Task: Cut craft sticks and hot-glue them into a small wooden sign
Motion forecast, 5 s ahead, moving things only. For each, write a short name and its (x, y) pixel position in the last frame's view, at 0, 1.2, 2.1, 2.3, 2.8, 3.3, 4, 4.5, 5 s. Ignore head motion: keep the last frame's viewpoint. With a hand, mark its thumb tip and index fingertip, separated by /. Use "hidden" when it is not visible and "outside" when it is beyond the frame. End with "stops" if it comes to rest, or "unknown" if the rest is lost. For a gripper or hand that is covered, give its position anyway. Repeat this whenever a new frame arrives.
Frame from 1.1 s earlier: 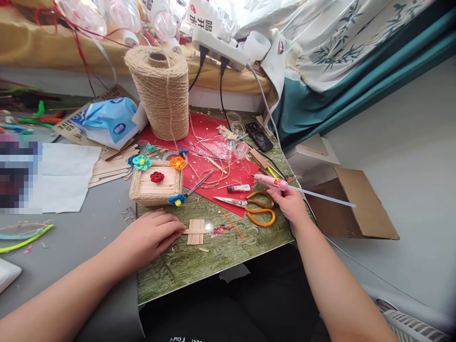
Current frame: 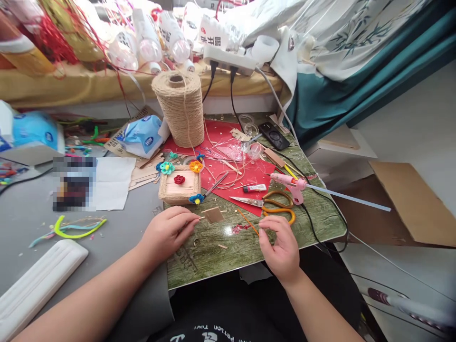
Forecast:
small craft-stick sign: (212, 216) (219, 225) (220, 224) (219, 221) (216, 216) (218, 218) (223, 222) (229, 208) (222, 198)
twine-wrapped wooden box with flowers: (180, 183) (180, 183) (180, 183) (180, 183) (180, 183) (180, 183) (180, 183) (180, 183) (191, 189)
left hand: (194, 223)/(198, 222) (200, 229)/(198, 235) (203, 233)/(201, 233) (200, 227)/(197, 231) (199, 227)/(191, 236) (199, 230)/(193, 237) (198, 234)/(196, 239) (151, 206)/(157, 208) (166, 200)/(171, 193)
right hand: (262, 231)/(260, 227) (241, 211)/(239, 211) (231, 219)/(232, 226) (228, 220)/(230, 225) (213, 227)/(227, 206) (215, 228)/(219, 207) (228, 222)/(228, 222) (230, 209)/(232, 209) (219, 197)/(221, 196)

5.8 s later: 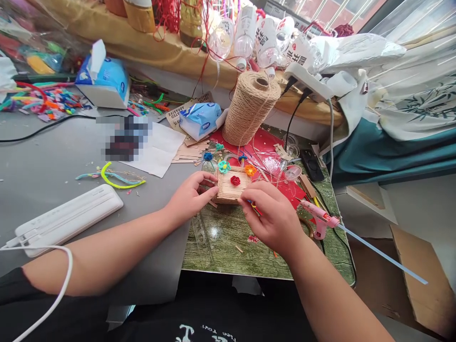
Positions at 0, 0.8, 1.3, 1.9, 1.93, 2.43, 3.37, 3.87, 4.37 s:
left hand: (220, 189)/(217, 182) (220, 189)/(218, 183) (219, 189)/(218, 183) (217, 186)/(217, 182) (215, 185)/(217, 181) (222, 199)/(221, 188) (228, 203)/(222, 163) stops
right hand: (246, 205)/(241, 205) (242, 204)/(235, 204) (242, 199)/(239, 201) (243, 201)/(240, 198) (246, 203)/(244, 200) (235, 238)/(231, 239) (248, 216)/(263, 196) (247, 215)/(261, 193) (257, 216)/(264, 199)

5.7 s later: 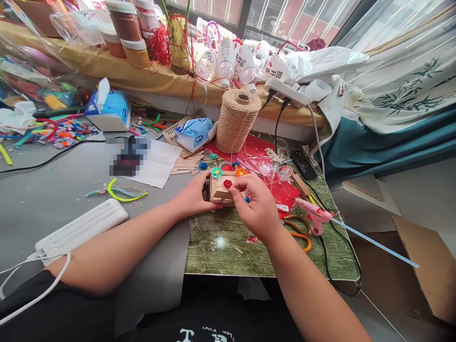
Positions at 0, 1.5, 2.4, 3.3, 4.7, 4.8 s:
small craft-stick sign: (222, 194) (225, 198) (205, 176) (223, 191) (243, 170) (242, 170)
left hand: (220, 207)/(213, 171) (218, 208)/(214, 170) (223, 193)/(215, 175) (224, 207)/(218, 171) stops
right hand: (234, 189)/(232, 192) (240, 186)/(237, 186) (257, 215)/(258, 211) (240, 197)/(240, 199) (251, 164)/(249, 165) (249, 163)/(247, 165)

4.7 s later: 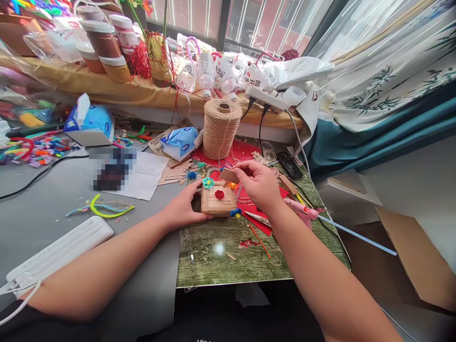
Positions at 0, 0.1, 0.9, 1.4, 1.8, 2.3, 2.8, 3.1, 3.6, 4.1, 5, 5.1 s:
small craft-stick sign: (229, 176) (228, 176) (224, 176) (222, 178) (221, 177) (222, 178) (221, 176) (223, 176) (223, 178) (223, 182) stops
right hand: (235, 170)/(233, 171) (233, 169)/(231, 171) (229, 169)/(229, 172) (225, 170)/(226, 174) (226, 169)/(226, 171) (225, 168)/(225, 172) (226, 168)/(225, 172) (228, 169)/(227, 172) (226, 169)/(225, 173) (230, 167)/(230, 168) (232, 179)/(231, 180) (230, 181)/(230, 178)

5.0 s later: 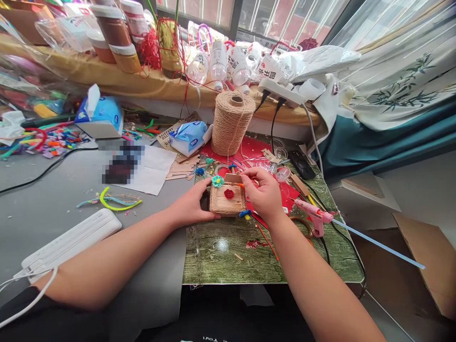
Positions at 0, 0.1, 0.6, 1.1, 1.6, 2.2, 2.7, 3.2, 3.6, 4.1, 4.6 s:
small craft-stick sign: (234, 179) (231, 178) (232, 178) (238, 170) (238, 168) (233, 172) stops
right hand: (244, 177)/(242, 178) (241, 178)/(240, 176) (239, 172)/(238, 176) (247, 163)/(246, 165) (246, 161)/(246, 165) (238, 164)/(239, 169) (240, 167)/(242, 173) (242, 166)/(240, 164) (237, 164)/(238, 169) stops

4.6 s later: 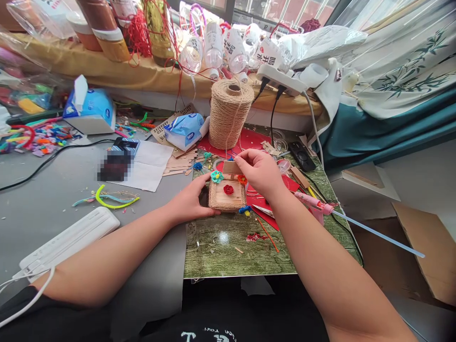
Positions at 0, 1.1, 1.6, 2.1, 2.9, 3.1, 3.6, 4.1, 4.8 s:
left hand: (220, 214)/(218, 172) (220, 213)/(219, 172) (219, 211)/(220, 173) (210, 198)/(207, 164) outside/(315, 314) (257, 334)/(258, 292) (203, 244)/(205, 216) (194, 211)/(196, 193) (204, 281)/(213, 260)
right hand: (235, 160)/(236, 165) (236, 163)/(237, 169) (235, 160)/(234, 165) (264, 243)/(268, 247) (313, 334)/(258, 317) outside (295, 267)/(289, 270) (288, 264)/(284, 273) (289, 270)/(285, 279)

